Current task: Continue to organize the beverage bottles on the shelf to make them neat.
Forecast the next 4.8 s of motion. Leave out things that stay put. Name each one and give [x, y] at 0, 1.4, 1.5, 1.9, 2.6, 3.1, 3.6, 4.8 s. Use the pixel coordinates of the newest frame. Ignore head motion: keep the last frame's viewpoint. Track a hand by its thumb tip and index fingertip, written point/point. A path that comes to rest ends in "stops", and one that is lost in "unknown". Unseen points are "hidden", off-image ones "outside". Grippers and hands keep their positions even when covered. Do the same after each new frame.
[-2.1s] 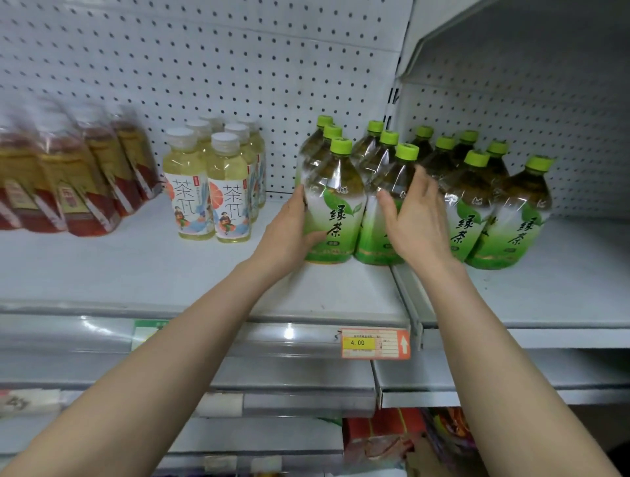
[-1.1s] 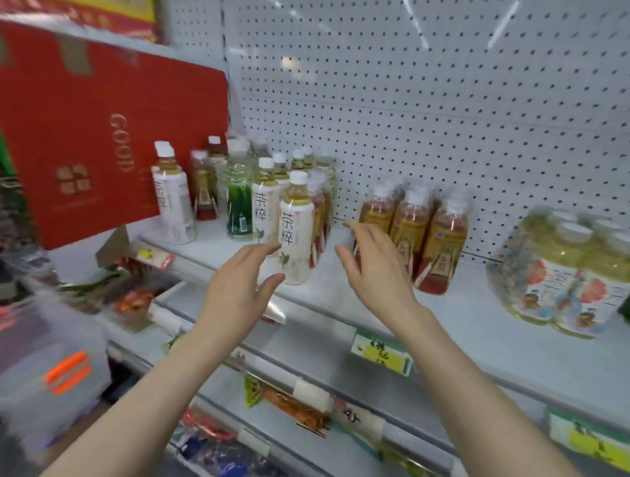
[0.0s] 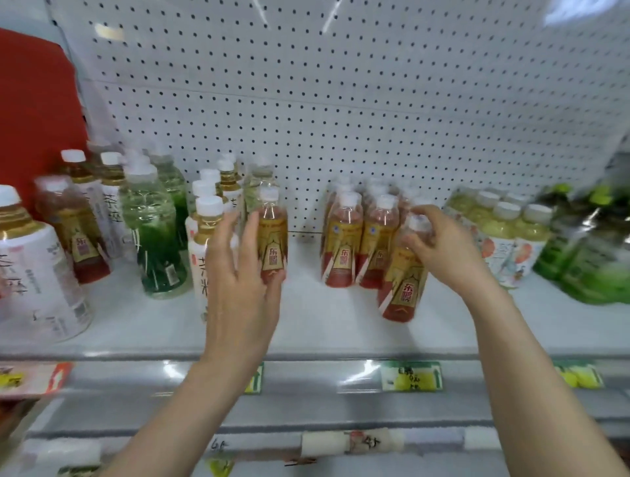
gold and red energy drink bottle: [406, 269] [429, 263] [428, 263] [423, 266] stops
gold and red energy drink bottle: [272, 236] [387, 262] stops
gold and red energy drink bottle: [75, 231] [75, 231] [75, 231] [75, 231] [75, 231] [67, 228] [53, 277] [350, 260]
white-label tea bottle: [34, 268] [34, 268] [34, 268] [34, 268] [46, 252] [15, 267] [8, 264] hidden
left hand: [278, 268]/[242, 213] [402, 266]/[373, 215] [406, 266]/[374, 216] [377, 266]/[368, 225] [65, 265]/outside [33, 273]/outside [27, 270]/outside [363, 286]/[336, 237]
right hand: [403, 233]/[411, 210] [424, 232]/[433, 208] [424, 234]/[434, 209] [429, 226]/[441, 206] [83, 230]/[85, 200] [40, 209]/[44, 175] [21, 251]/[38, 193] [408, 212]/[430, 192]

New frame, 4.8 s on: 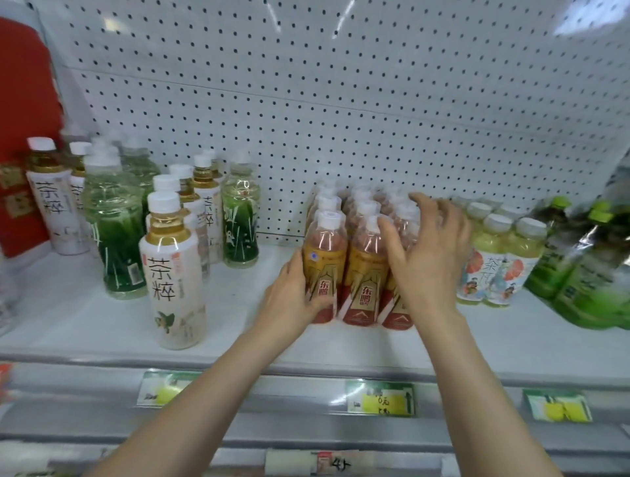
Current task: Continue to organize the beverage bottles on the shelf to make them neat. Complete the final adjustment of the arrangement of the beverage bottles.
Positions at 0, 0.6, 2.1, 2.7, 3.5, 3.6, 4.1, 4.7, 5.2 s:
green sports drink bottle: [240, 211] [240, 211] [81, 242] [53, 250] [56, 245] stops
white-label tea bottle: [54, 197] [54, 197] [54, 197] [54, 197] [54, 197] [54, 197] [54, 197] [47, 183] [35, 46]
white-label tea bottle: [84, 192] [84, 192] [84, 192] [84, 192] [66, 203] [46, 212] [7, 239] stops
left hand: [336, 296]/[311, 242] [317, 295]/[304, 240] outside outside outside outside outside outside outside
right hand: [385, 219]/[410, 199] [382, 228]/[402, 218] [19, 198]/[115, 145] [11, 230]/[85, 183] [37, 165]/[49, 141] [14, 172]/[31, 150] outside [48, 162]/[53, 153] outside

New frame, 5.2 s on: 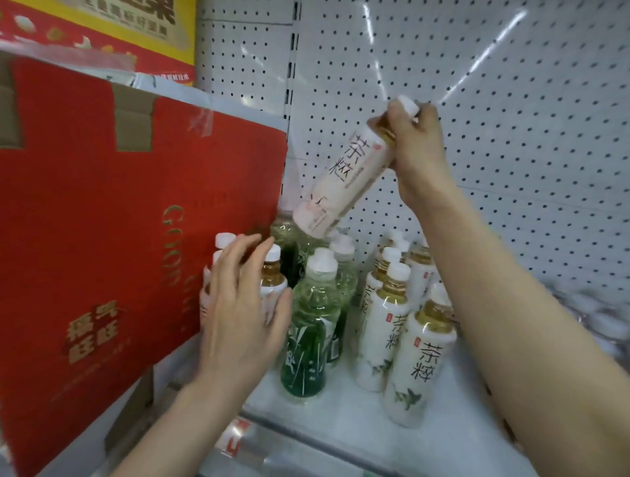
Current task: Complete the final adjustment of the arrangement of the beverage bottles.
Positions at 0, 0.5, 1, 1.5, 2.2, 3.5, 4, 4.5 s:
white-label tea bottle with leaf print: [420, 356] [420, 356] [420, 356] [420, 356] [429, 318] [444, 302] [444, 302] hidden
white-label tea bottle with leaf print: [383, 329] [383, 329] [383, 329] [393, 324] [397, 338] [447, 347] stops
white-label tea bottle: [352, 169] [569, 284] [445, 294] [448, 279] [448, 279] [448, 279] [448, 279] hidden
left hand: [285, 285]/[266, 238] [399, 316]/[401, 270] [394, 318]/[393, 273] [396, 320]/[392, 268] [404, 339]/[391, 284] [410, 319]/[379, 292] [406, 328]/[383, 286] [341, 320]/[299, 260]
right hand: [392, 105]/[393, 114] [599, 168]/[591, 187] [439, 264]/[445, 260] [457, 249]/[456, 253] [431, 296]/[438, 274] [440, 319]/[455, 298] [441, 324]/[447, 302] [342, 250]/[356, 226]

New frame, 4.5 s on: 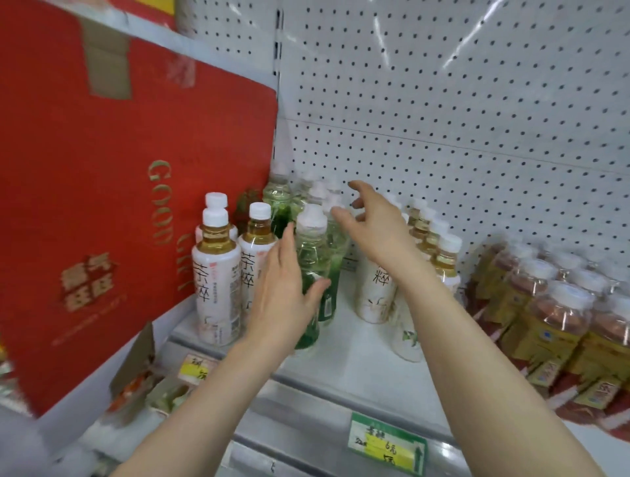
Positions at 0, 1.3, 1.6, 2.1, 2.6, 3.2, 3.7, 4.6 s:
green sports drink bottle: [311, 275] [277, 286] [277, 284] [277, 285] [276, 285] [311, 279] [292, 247] [293, 245]
green sports drink bottle: [334, 256] [334, 256] [334, 256] [334, 256] [292, 223] [264, 235] stops
white-label tea bottle: [257, 258] [257, 258] [257, 258] [257, 258] [257, 258] [257, 258] [257, 258] [375, 292]
white-label tea bottle: [218, 278] [218, 278] [218, 278] [218, 278] [218, 278] [218, 278] [217, 276] [320, 293]
left hand: [331, 275]/[289, 217] [302, 286]/[264, 223] [303, 288]/[265, 222] [302, 286]/[262, 222] [302, 286]/[261, 224] [335, 285]/[293, 222] [235, 275]/[191, 230] [335, 293]/[314, 248]
right hand: [332, 208]/[348, 184] [275, 184]/[275, 166] [321, 197]/[321, 189] [308, 186]/[320, 179] [281, 216]/[278, 179] [303, 244]/[311, 215] [286, 210]/[300, 198] [365, 271]/[386, 258]

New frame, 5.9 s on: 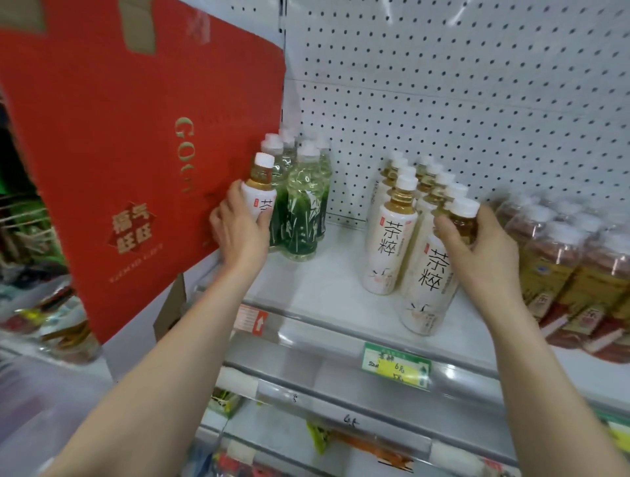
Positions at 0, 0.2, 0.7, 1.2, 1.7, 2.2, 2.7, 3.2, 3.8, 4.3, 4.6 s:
white-label tea bottle: [439, 268] [445, 270] [443, 269] [433, 265] [433, 265] [428, 264] [425, 265] [433, 253] stops
white-label tea bottle: [257, 205] [271, 214] [401, 256] [391, 250] [389, 252] [389, 252] [384, 253] [379, 257] stops
left hand: [264, 211]/[235, 183] [281, 221]/[253, 191] [413, 257]/[389, 216] [418, 252]/[387, 205] [415, 250]/[394, 200] [407, 241]/[392, 201] [405, 240]/[389, 203] [275, 167]/[260, 137] [279, 152]/[272, 135] [274, 150]/[268, 128] [299, 152]/[293, 117]
right hand: [439, 216]/[451, 215] [446, 219]/[466, 207] [451, 220]/[455, 211] [481, 188]/[467, 187] [454, 181]/[421, 197] [436, 214]/[436, 200] [434, 214]/[435, 199] [349, 175]/[342, 146] [298, 154]/[312, 142] [296, 151]/[312, 140] [341, 123]/[352, 98]

